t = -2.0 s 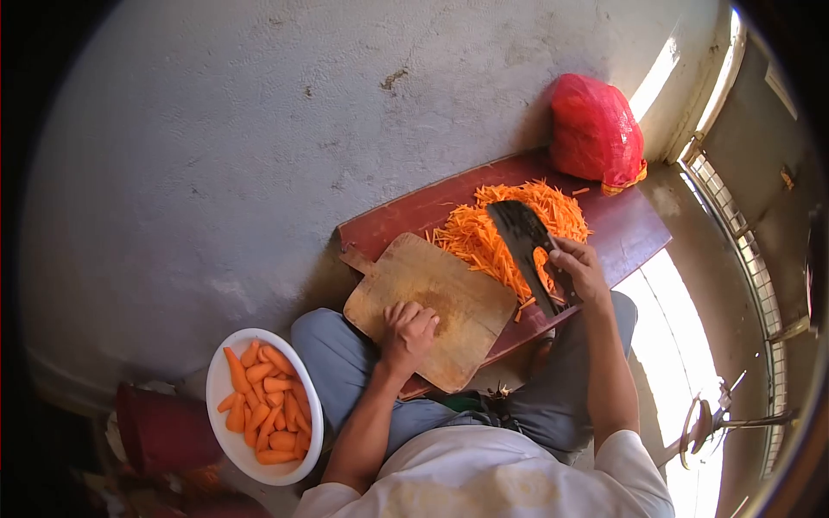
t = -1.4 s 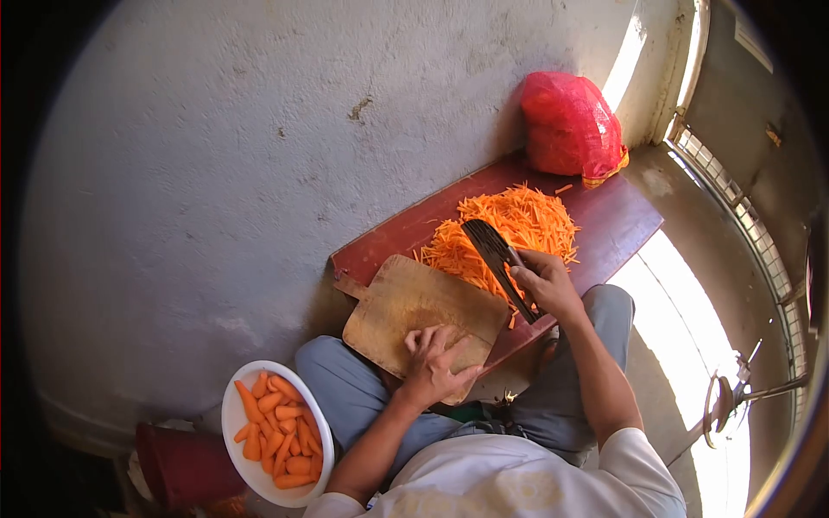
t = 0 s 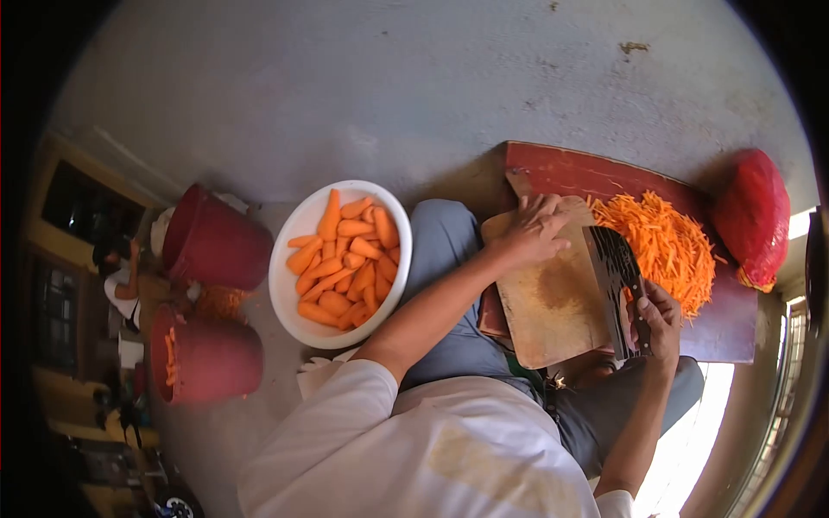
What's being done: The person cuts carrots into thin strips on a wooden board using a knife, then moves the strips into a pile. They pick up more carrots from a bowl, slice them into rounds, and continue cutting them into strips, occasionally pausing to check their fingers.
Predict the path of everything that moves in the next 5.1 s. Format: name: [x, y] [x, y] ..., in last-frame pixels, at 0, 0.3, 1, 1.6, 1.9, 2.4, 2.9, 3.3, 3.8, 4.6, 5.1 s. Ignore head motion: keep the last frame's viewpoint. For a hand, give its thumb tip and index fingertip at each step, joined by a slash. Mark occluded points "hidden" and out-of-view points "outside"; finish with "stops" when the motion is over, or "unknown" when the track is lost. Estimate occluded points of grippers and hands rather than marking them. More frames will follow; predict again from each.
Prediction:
dark-bladed cleaver: [618, 287] [609, 290] [599, 298] [593, 294] [592, 299] [593, 295] [595, 295] [587, 293] [589, 291] [633, 284] [589, 309]
wooden cutting board: [551, 281] [550, 283] [552, 298] stops
tapered peeled carrot: hidden hidden hidden hidden hidden hidden [352, 211] [362, 197] [538, 256] [556, 279] [561, 286]
left hand: [564, 246]/[566, 210] [563, 246]/[561, 205] [518, 249]/[524, 232] [369, 259]/[368, 220] [354, 255]/[352, 227] [363, 249]/[350, 221] [357, 246]/[349, 226] [356, 214]/[345, 197] [527, 266]/[531, 239] [545, 294]/[554, 258] [560, 301]/[561, 278]
right hand: [642, 296]/[633, 279] [626, 295]/[616, 284] [619, 303]/[623, 293] [606, 302]/[613, 301] [608, 306]/[612, 301] [610, 305]/[612, 298] [617, 316]/[620, 290] [604, 315]/[610, 283] [602, 326]/[611, 296] [635, 317]/[645, 291] [590, 358]/[606, 329]

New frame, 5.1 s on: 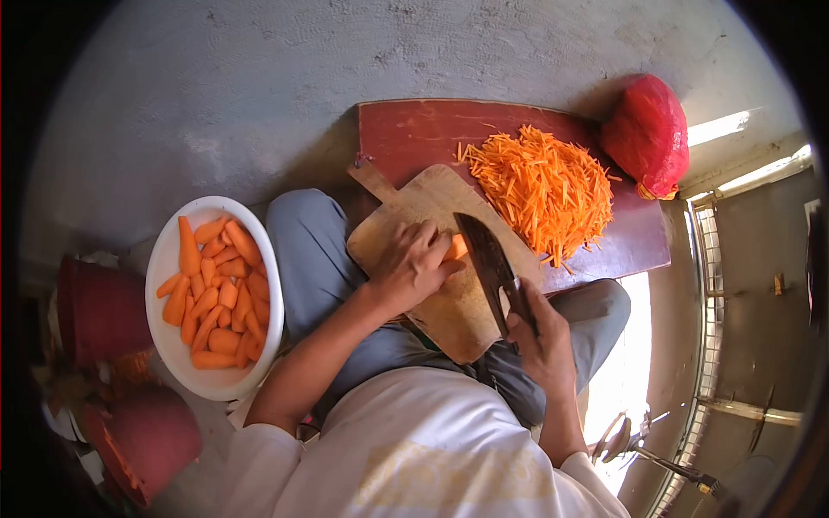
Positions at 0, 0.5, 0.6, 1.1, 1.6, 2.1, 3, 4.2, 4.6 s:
dark-bladed cleaver: [492, 269] [493, 274] [493, 267] [478, 215] [491, 300] [466, 306] [517, 264] [516, 228] [511, 228]
tapered peeled carrot: [451, 249] [458, 246] [458, 246] [449, 244] [450, 248] [450, 248] [455, 225] [448, 144] [448, 144]
slim peeled carrot: [434, 269] [444, 285] [445, 284] [433, 277] [444, 283] [441, 283] [453, 246] [394, 142] [394, 142]
left hand: [456, 267]/[450, 242] [449, 263]/[447, 240] [449, 264]/[448, 239] [446, 280]/[442, 218] [441, 301]/[435, 266] [433, 300]/[429, 274] [458, 257]/[468, 217] [276, 200]/[268, 184] [210, 300]/[200, 283]
right hand: [510, 320]/[517, 285] [509, 327]/[517, 282] [511, 318]/[518, 273] [500, 263]/[506, 224] [516, 355]/[521, 313] [490, 360]/[491, 316] [521, 298]/[528, 271] [530, 252]/[534, 227] [525, 250]/[530, 225]

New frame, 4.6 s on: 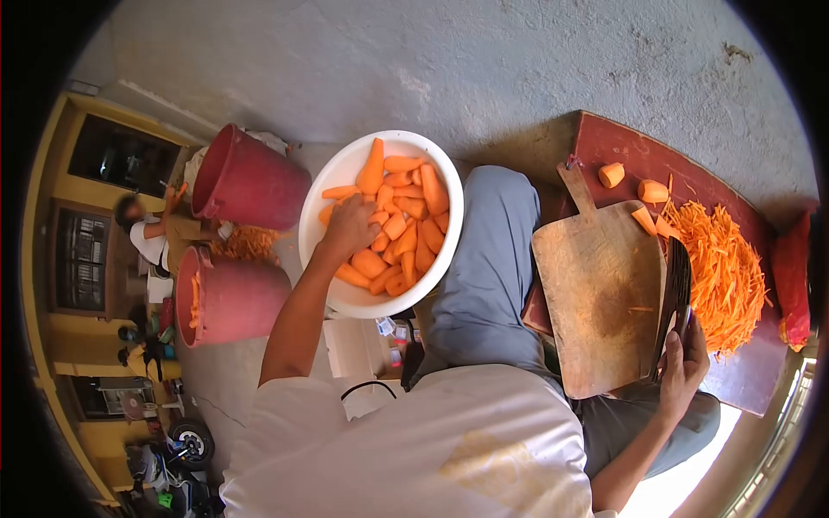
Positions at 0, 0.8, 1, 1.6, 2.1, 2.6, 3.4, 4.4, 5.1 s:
dark-bladed cleaver: [674, 303] [671, 307] [681, 313] [634, 359] [625, 329] [690, 314] [685, 316] [697, 326] [687, 324]
long thick peeled carrot: [370, 168] [439, 160] [584, 258] [616, 313] [614, 315] [627, 246] [626, 185] [634, 179] [634, 179]
left hand: [374, 223]/[371, 204] [437, 185]/[441, 146] [552, 275]/[575, 236] [596, 331]/[617, 295] [593, 336]/[616, 307] [622, 266]/[638, 225] [633, 213]/[633, 163] [640, 315]/[640, 303] [649, 248]/[661, 229]
right hand: [675, 331]/[689, 309] [668, 339]/[682, 316] [679, 348]/[693, 323] [618, 419]/[647, 385] [621, 379]/[636, 351] [690, 339]/[691, 321] [686, 339]/[682, 324] [697, 352]/[697, 332] [682, 346]/[693, 323]

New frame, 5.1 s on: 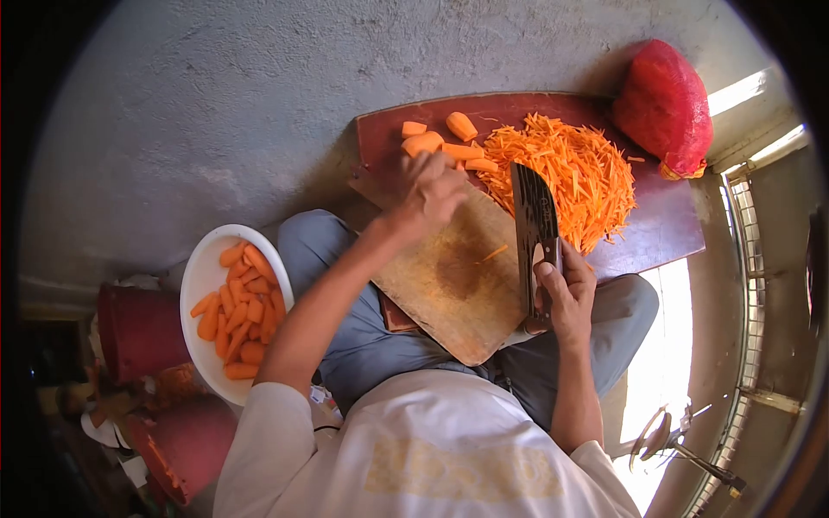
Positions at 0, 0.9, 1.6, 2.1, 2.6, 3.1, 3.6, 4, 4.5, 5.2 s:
dark-bladed cleaver: [536, 240] [538, 228] [503, 254] [505, 257] [507, 256] [513, 256] [509, 258] [507, 259] [497, 278] [519, 276]
short stubby carrot piece: [255, 311] [255, 311] [255, 311] [255, 310] [242, 304] [450, 249] [450, 250] [452, 245] [462, 259] [483, 172]
left hand: [462, 199]/[463, 175] [305, 230]/[311, 213] [245, 321]/[237, 306] [260, 322]/[262, 303] [245, 305]/[233, 286] [452, 265]/[441, 246] [449, 268]/[446, 233] [451, 265]/[452, 237] [458, 276]/[459, 254] [425, 231]/[426, 215]
right hand: [542, 261]/[545, 233] [559, 240]/[550, 222] [522, 271]/[518, 248] [523, 271]/[519, 248] [523, 267]/[518, 251] [528, 268]/[523, 253] [523, 276]/[521, 248] [523, 287]/[522, 251] [510, 328]/[515, 294] [536, 295]/[532, 281]

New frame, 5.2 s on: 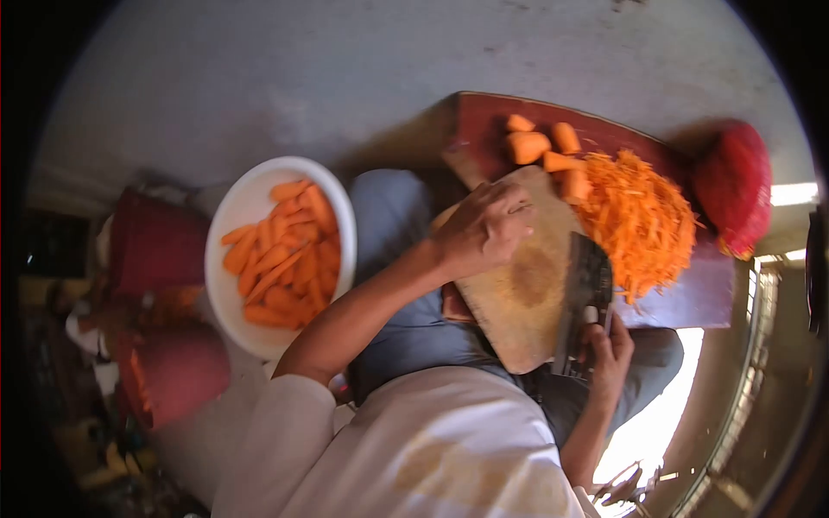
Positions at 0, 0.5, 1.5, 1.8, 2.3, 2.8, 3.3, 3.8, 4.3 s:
medium peeled carrot: hidden hidden hidden hidden [252, 238] [426, 218] [540, 249] [546, 250] [548, 188]
left hand: [524, 231]/[532, 216] [274, 218]/[273, 212] [277, 248]/[273, 219] [266, 258]/[264, 231] [259, 256]/[251, 244] [420, 237]/[436, 202] [524, 266]/[540, 226] [529, 265]/[541, 236] [534, 202]/[541, 178]

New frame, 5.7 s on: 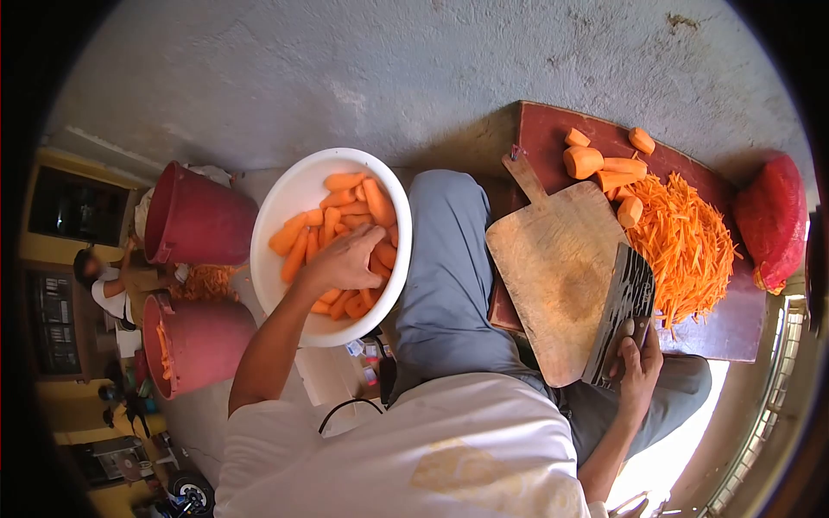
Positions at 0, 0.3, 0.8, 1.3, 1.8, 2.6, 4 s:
dark-bladed cleaver: [622, 311] [622, 311] [622, 313] [622, 313] [624, 315] [624, 315] [641, 280]
thick peeled carrot: [378, 202] [378, 202] [376, 199] [379, 192] [596, 278] [592, 279] [599, 263]
left hand: [381, 278]/[379, 244] [382, 254]/[366, 235] [384, 211]/[363, 192] [390, 207]/[366, 171] [583, 294]/[597, 262] [581, 303]/[591, 272] [587, 282]/[598, 252]
right hand: [629, 337]/[632, 320] [629, 339]/[634, 323] [629, 336]/[633, 323] [627, 340]/[630, 322] [626, 342]/[635, 319] [619, 370]/[644, 333] [640, 315]/[653, 290]

